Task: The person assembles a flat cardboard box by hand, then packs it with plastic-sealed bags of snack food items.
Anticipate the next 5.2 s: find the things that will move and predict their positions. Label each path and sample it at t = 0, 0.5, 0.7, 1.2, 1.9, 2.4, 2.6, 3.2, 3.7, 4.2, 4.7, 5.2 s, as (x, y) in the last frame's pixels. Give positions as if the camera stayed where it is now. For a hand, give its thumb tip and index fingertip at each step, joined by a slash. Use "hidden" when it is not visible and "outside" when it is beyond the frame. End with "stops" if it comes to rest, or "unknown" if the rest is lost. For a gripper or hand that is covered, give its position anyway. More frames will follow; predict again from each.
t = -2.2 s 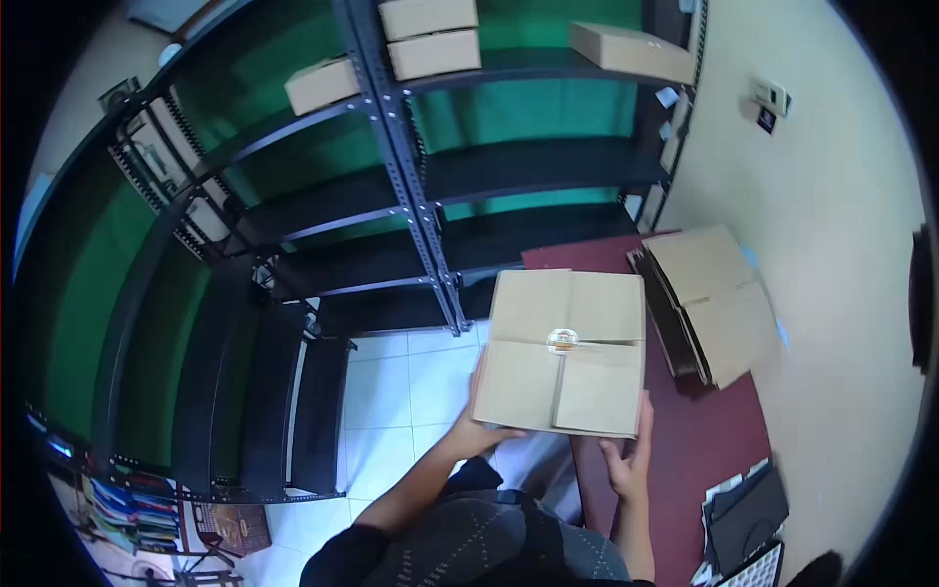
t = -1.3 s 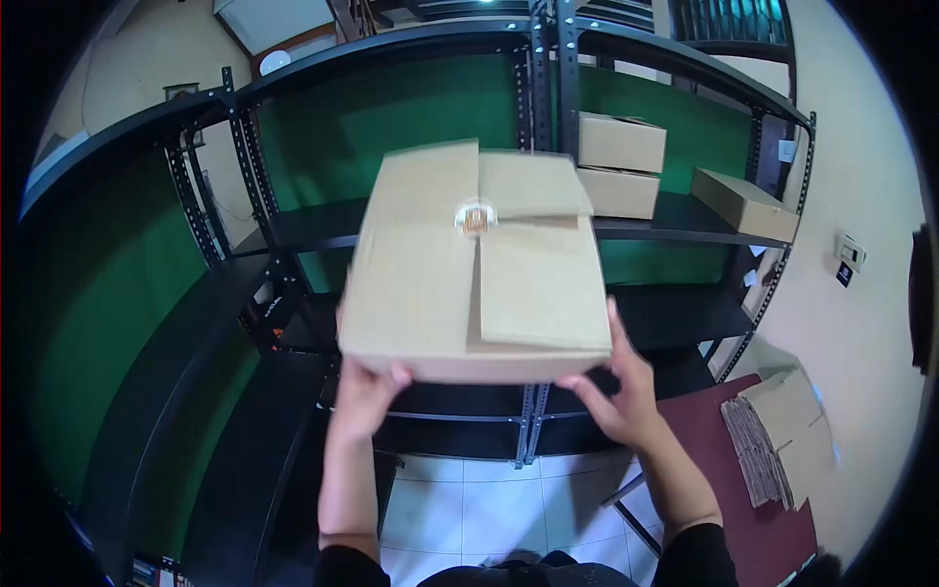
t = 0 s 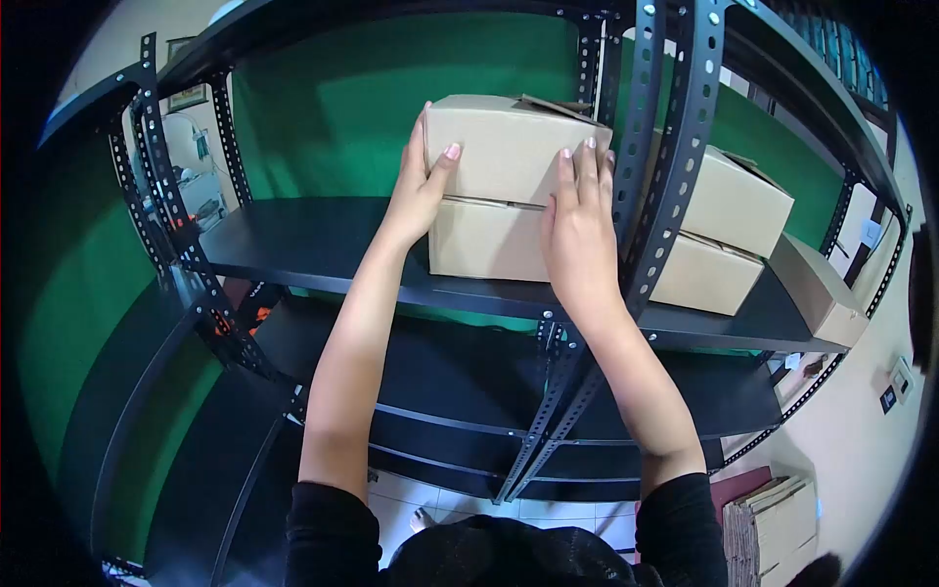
foldable cardboard box: (786, 531) (786, 531) (786, 531) (786, 531) (786, 531) (786, 531) (786, 531) (786, 531) (769, 560) hidden hidden hidden
left hand: (457, 143)/(425, 107) (453, 212)/(391, 166) (439, 208)/(401, 175) (429, 229)/(415, 210) (515, 525)/(532, 505) outside outside (764, 538)/(767, 527) (760, 527)/(762, 503) outside unknown
right hand: (570, 205)/(578, 155) (547, 237)/(552, 194) (533, 257)/(531, 215) (532, 262)/(547, 217) (547, 527)/(589, 514) unknown

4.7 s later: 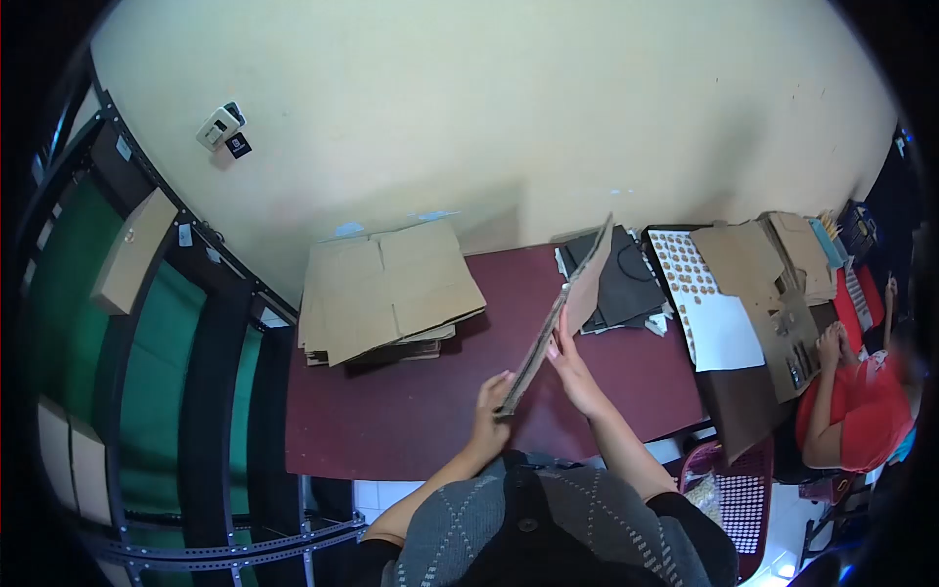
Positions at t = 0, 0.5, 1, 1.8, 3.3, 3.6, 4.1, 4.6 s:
foldable cardboard box: (558, 316) (511, 356) (556, 342) (551, 379) (547, 386) (547, 387) (554, 378) (555, 374)
left hand: (516, 405)/(512, 379) (503, 385)/(489, 359) (501, 373)/(491, 343) (498, 367)/(482, 322) (530, 408)/(515, 365) (529, 396)/(510, 354) (526, 380)/(510, 341) (484, 448)/(496, 397)
right hand: (549, 348)/(562, 310) (541, 392)/(544, 348) (614, 375)/(633, 324) (559, 428)/(577, 446) (547, 355)/(540, 318) (550, 348)/(537, 313) (566, 345)/(561, 319) (632, 353)/(658, 324)

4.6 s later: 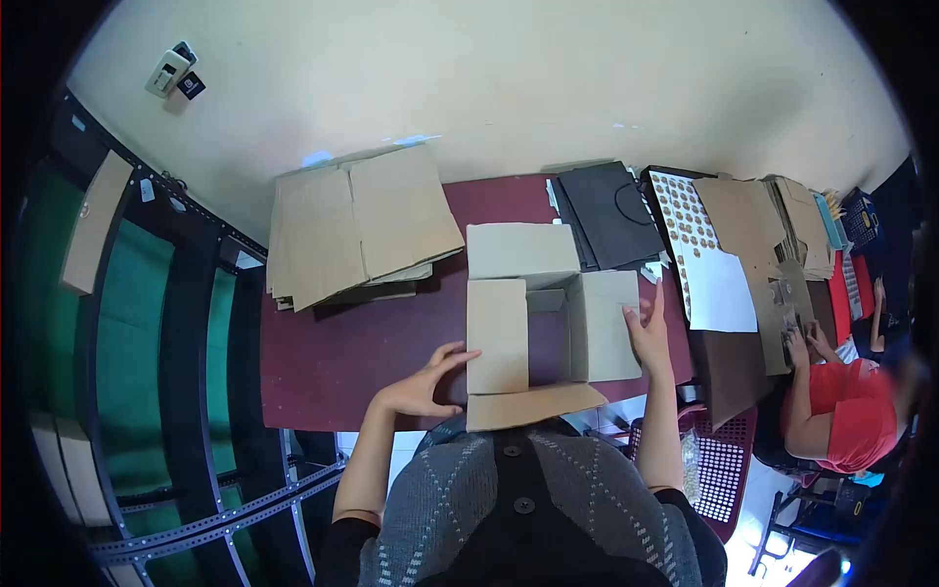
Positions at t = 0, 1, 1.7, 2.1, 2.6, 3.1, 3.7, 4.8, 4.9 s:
foldable cardboard box: (543, 326) (513, 307) (522, 342) (522, 337) (506, 330) (503, 319) (513, 309) (499, 313) (501, 316)
left hand: (462, 407)/(477, 350) (511, 323)/(477, 278) (532, 338)/(540, 290) (541, 331)/(554, 297) (536, 312)/(543, 282) (523, 284)/(532, 261) (536, 263)/(544, 250) (502, 291)/(514, 261) (496, 296)/(507, 269)
right hand: (628, 307)/(659, 278) (533, 356)/(537, 324) (613, 281)/(621, 267) (586, 292)/(582, 275) (556, 300)/(563, 264) (556, 299)/(550, 265) (562, 288)/(560, 257) (515, 307)/(520, 281) (514, 309)/(518, 283)

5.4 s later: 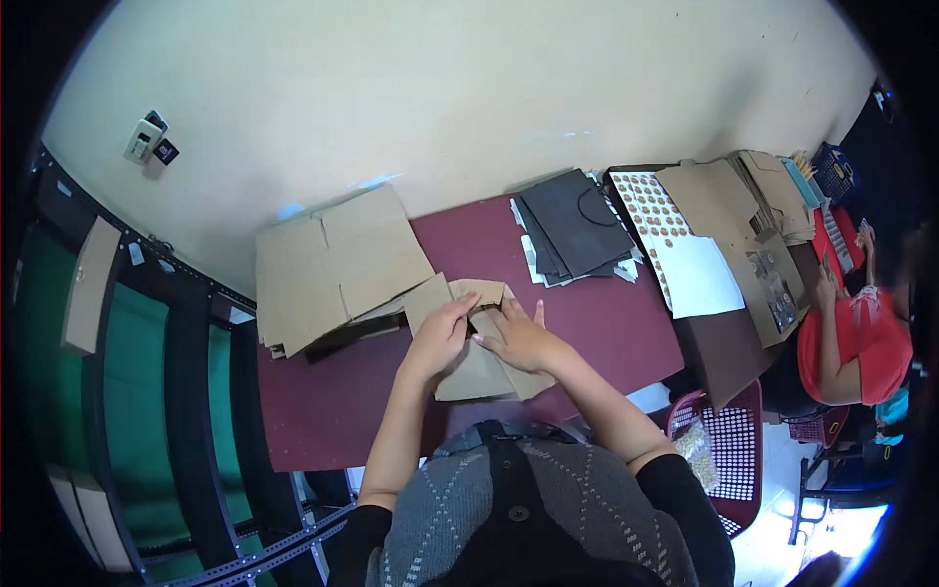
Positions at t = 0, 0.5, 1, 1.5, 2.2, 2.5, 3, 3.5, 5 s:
foldable cardboard box: (477, 339) (473, 344) (495, 320) (500, 348) (486, 362) (484, 361) (489, 360) (494, 359) (510, 335)
left hand: (461, 318)/(481, 293) (449, 338)/(410, 305) (421, 354)/(412, 315) (427, 334)/(442, 315) (424, 379)/(411, 349) (411, 373)/(419, 370) (432, 381)/(412, 357) (458, 383)/(445, 361) (459, 296)/(459, 286)
right hand: (477, 341)/(495, 303) (501, 324)/(529, 295) (584, 289)/(585, 260) (552, 320)/(556, 297) (545, 336)/(542, 323) (550, 332)/(548, 325) (560, 338)/(573, 312) (528, 362)/(533, 329) (512, 400)/(512, 375)

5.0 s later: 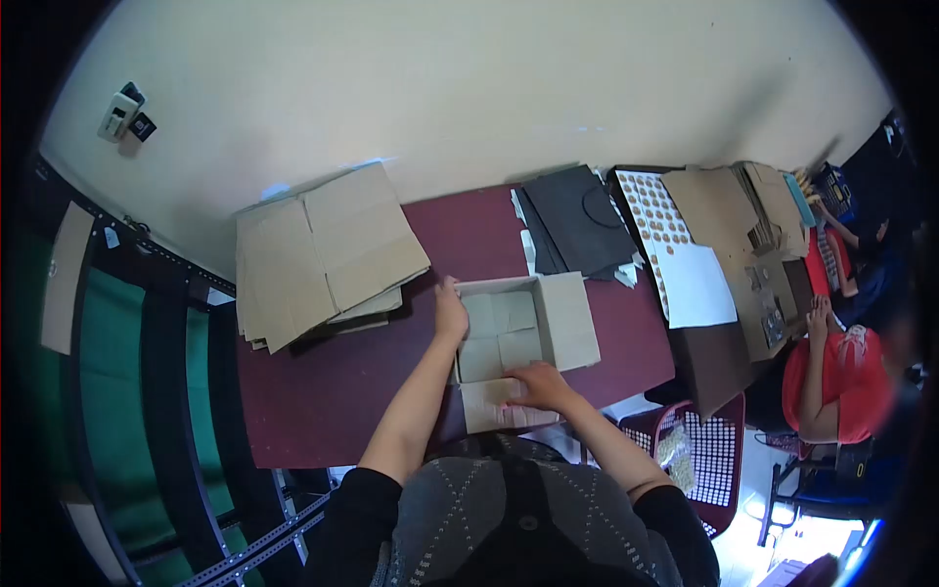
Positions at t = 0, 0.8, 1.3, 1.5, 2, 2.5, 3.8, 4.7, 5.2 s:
foldable cardboard box: (506, 338) (504, 344) (554, 339) stops
clear zip bag of white snacks: hidden hidden hidden hidden hidden (696, 471) (651, 447) (679, 426) (683, 433)
clear bag of pale yellow snacks: hidden hidden hidden hidden hidden (663, 499) (654, 485) (673, 481) (679, 479)
left hand: (454, 293)/(455, 282) (483, 405)/(494, 401) (529, 427)/(521, 385) (563, 411)/(561, 371) (652, 468)/(682, 446) (678, 472)/(694, 458) (666, 446)/(655, 422) (686, 424)/(682, 417) (690, 420)/(685, 421)
right hand: (507, 406)/(508, 380) (517, 404)/(520, 397) (535, 410)/(535, 381) (595, 403)/(613, 371) (657, 489)/(685, 486) (666, 521)/(669, 518) (659, 492)/(681, 500) (674, 501)/(677, 499) (676, 500)/(671, 503)

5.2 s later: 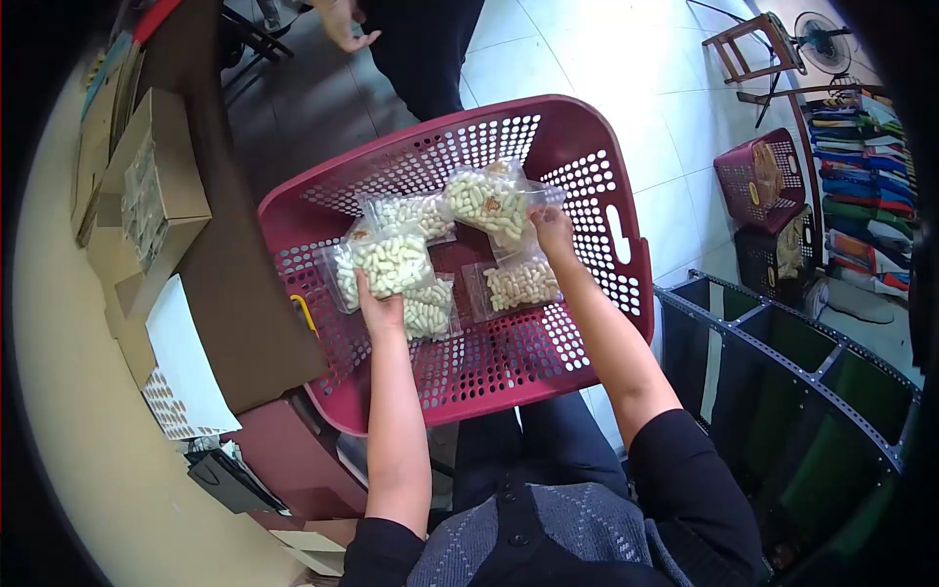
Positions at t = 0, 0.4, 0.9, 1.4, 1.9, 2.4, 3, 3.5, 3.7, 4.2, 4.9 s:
clear zip bag of white snacks: (381, 269) (380, 291) (377, 276) (361, 306) (421, 217) (465, 335) (433, 507) outside outside outside outside
clear zip bag of white snacks: (377, 238) (370, 226) (374, 230) (411, 286) (411, 286) hidden hidden hidden hidden hidden hidden
clear bag of pale yellow snacks: (487, 201) (490, 215) (516, 209) (512, 221) (513, 235) hidden hidden hidden hidden hidden hidden
clear bag of small cream snacks: (512, 235) (499, 182) (504, 178) (498, 189) (498, 201) (498, 201) hidden hidden hidden hidden hidden
left hand: (354, 270)/(364, 257) (353, 281)/(344, 266) (351, 264)/(352, 252) (365, 306)/(339, 290) (380, 244)/(346, 247) (480, 353)/(451, 325) (422, 535)/(381, 493) outside outside outside outside
right hand: (528, 211)/(535, 210) (531, 218)/(542, 214) (568, 208)/(565, 198) (559, 209)/(557, 202) (544, 237)/(532, 227) (558, 310)/(572, 235) (456, 537)/(437, 489) outside outside outside outside

